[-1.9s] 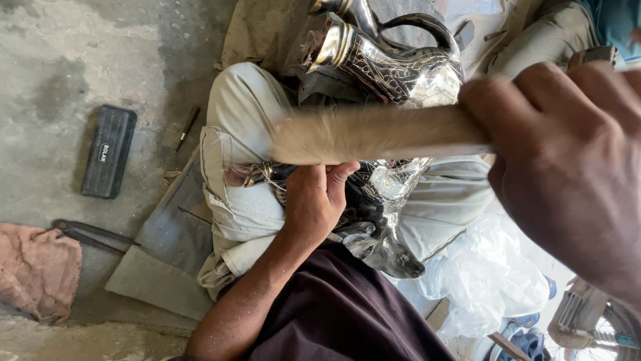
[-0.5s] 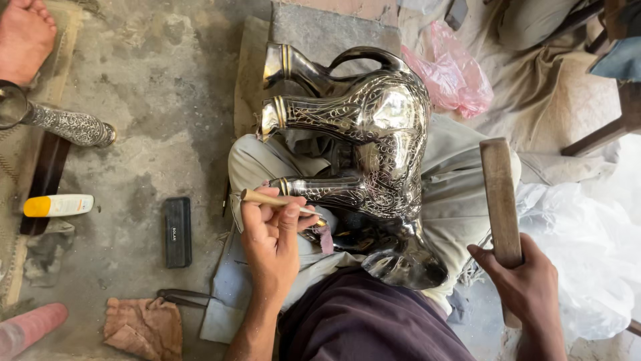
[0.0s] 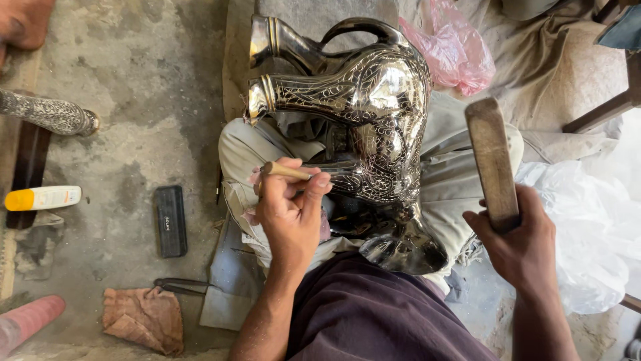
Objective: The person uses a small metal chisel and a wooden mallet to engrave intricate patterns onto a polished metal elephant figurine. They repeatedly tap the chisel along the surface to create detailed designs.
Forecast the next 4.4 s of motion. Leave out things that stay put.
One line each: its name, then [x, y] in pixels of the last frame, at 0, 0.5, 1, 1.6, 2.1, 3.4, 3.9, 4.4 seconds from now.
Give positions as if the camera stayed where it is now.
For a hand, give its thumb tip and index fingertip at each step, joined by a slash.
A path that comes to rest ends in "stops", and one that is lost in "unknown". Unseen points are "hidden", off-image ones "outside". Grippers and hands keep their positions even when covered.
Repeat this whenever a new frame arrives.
wooden mallet stick: [499, 191] [473, 128] [381, 116] [418, 121] [480, 150] [426, 123] [461, 110] [334, 145]
small chisel with wooden handle: [295, 174] [306, 167] [303, 166] [333, 157] [359, 150] [313, 160] [286, 173] [310, 161]
left hand: [323, 178]/[304, 167] [330, 167]/[311, 159] [325, 165]/[309, 166] [327, 166]/[311, 154] [346, 160]/[360, 138] [330, 164]/[314, 162] [308, 170]/[295, 168] [303, 177]/[277, 173]
right hand: [468, 215]/[497, 193] [495, 137]/[495, 107] [401, 108]/[364, 82] [465, 111]/[431, 83] [506, 160]/[499, 130] [460, 119]/[439, 95] [481, 120]/[470, 88] [343, 121]/[341, 113]

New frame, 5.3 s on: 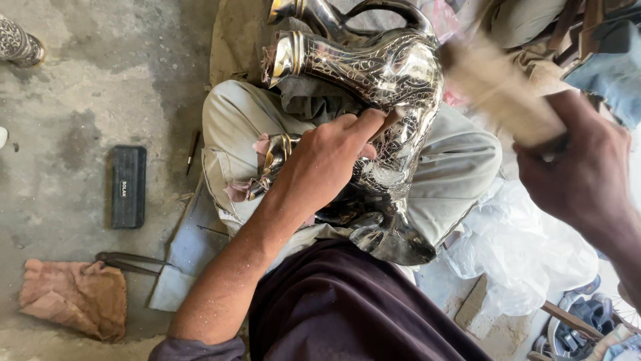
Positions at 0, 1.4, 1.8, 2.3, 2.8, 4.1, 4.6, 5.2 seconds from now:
wooden mallet stick: [526, 112] [497, 143] [460, 206] [483, 232] [467, 229] [484, 211] [500, 188] [511, 204]
small chisel with wooden handle: [381, 127] [371, 126] [410, 172] [418, 193] [415, 184] [421, 176] [390, 153] [405, 156]
left hand: [362, 135]/[379, 116] [369, 147]/[373, 116] [391, 164]/[421, 158] [393, 171]/[419, 175] [390, 162]/[412, 165] [389, 154]/[410, 154] [376, 174]/[381, 150] [367, 155]/[397, 150]
right hand: [522, 143]/[537, 110] [518, 148]/[521, 142] [440, 227]/[468, 221] [443, 226]/[454, 229] [439, 225]/[467, 227] [455, 214]/[479, 211] [481, 198]/[507, 187] [466, 206]/[497, 191]

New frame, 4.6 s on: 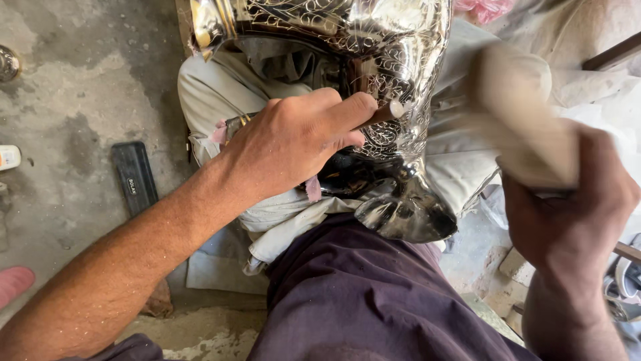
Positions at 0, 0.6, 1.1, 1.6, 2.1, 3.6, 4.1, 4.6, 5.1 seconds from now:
wooden mallet stick: [531, 140] [552, 159] [507, 154] [475, 174] [499, 143] [454, 85] [449, 92] [351, 156] [389, 147]
small chisel with wooden handle: [375, 117] [398, 117] [401, 134] [419, 113] [402, 124] hidden [253, 170] hidden hidden
left hand: [361, 145]/[361, 116] [352, 122]/[387, 111] [368, 119]/[385, 118] [372, 102]/[400, 97] [362, 115]/[376, 110] [324, 125]/[318, 104] [280, 165]/[254, 157] [285, 154]/[254, 144] [290, 155]/[273, 145]
right hand: [506, 157]/[541, 137] [491, 167]/[533, 143] [483, 172]/[510, 167] [460, 190]/[482, 182] [486, 153]/[512, 145] [499, 102]/[505, 66] [490, 123]/[494, 43] [386, 139]/[323, 95] [412, 136]/[339, 112]

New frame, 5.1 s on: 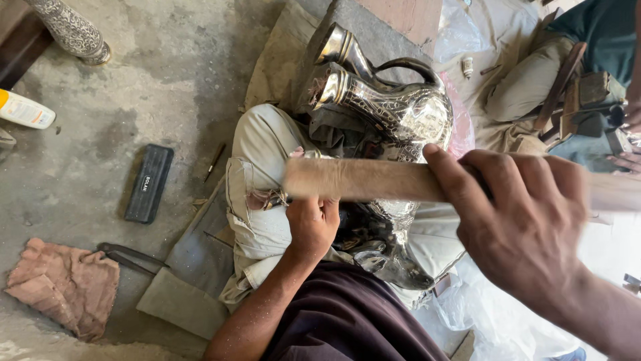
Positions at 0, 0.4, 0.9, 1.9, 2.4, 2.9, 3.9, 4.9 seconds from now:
wooden mallet stick: [456, 183] [452, 197] [435, 184] [506, 188] [487, 181] [519, 208] [497, 197] [529, 225]
small chisel with wooden handle: hidden hidden hidden [346, 180] hidden hidden hidden [401, 154]
left hand: [336, 183]/[325, 171] [337, 194]/[325, 179] [341, 191]/[328, 179] [360, 184]/[350, 176] [365, 188]/[372, 176] [387, 188]/[409, 182] [345, 193]/[339, 181] [421, 181]/[407, 158]
right hand: [467, 182]/[434, 153] [429, 183]/[409, 164] [462, 185]/[449, 138] [509, 182]/[510, 158] [499, 188]/[511, 161] [489, 218]/[509, 207] [476, 181]/[474, 164] [524, 251]/[544, 229]

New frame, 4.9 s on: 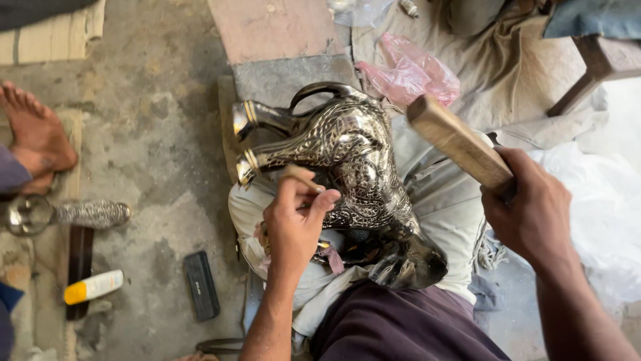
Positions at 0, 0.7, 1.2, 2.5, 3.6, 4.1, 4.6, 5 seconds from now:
wooden mallet stick: [476, 155] [489, 175] [447, 143] [468, 145] [465, 221] [464, 182] [407, 110] [391, 132]
small chisel with wooden handle: [306, 182] [388, 176] [364, 169] [364, 177] [406, 196] [330, 176] [333, 180] [338, 181]
left hand: [335, 192]/[315, 179] [385, 195]/[390, 173] [378, 187]/[362, 170] [381, 190]/[363, 184] [380, 199]/[399, 192] [351, 180]/[333, 181] [353, 183]/[336, 183] [334, 191]/[319, 194]
right hand: [486, 182]/[492, 151] [471, 204]/[482, 186] [462, 163]/[452, 144] [478, 150]/[466, 133] [474, 235]/[477, 214] [458, 203]/[472, 179] [441, 118]/[434, 93] [406, 112]/[390, 103]

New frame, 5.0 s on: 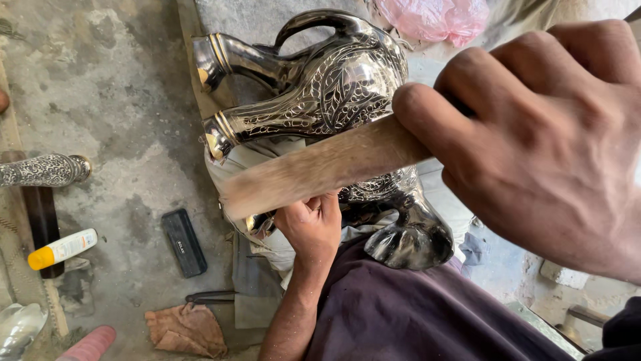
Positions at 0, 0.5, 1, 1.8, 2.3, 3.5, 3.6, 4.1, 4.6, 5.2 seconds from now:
wooden mallet stick: [411, 135] [404, 122] [503, 105] [507, 168] [517, 120] [519, 209] [494, 206] [468, 208] [442, 173] [479, 186]
small chisel with wooden handle: [339, 171] [346, 175] [353, 179] [390, 172] [356, 157] [178, 253] [206, 255] hidden hidden hidden
engraved metal elephant figurine: [359, 135] [359, 135] [359, 135] [359, 135] [359, 135] [359, 135] [359, 135] [359, 135] [359, 135] [335, 134]
left hand: [335, 178]/[317, 179] [340, 172]/[325, 174] [372, 182]/[354, 170] [389, 186]/[392, 161] [375, 178]/[352, 162] [189, 238]/[172, 246] [228, 251]/[222, 254] [245, 241]/[237, 229] [270, 236]/[253, 217] [231, 209]/[212, 196]
right hand: [436, 107]/[415, 93] [437, 103]/[432, 88] [532, 124]/[530, 88] [532, 168]/[528, 155] [511, 153]/[536, 119] [495, 214]/[515, 211] [473, 210]/[484, 208] [447, 212]/[451, 220] [438, 178]/[423, 176] [464, 220]/[460, 187]

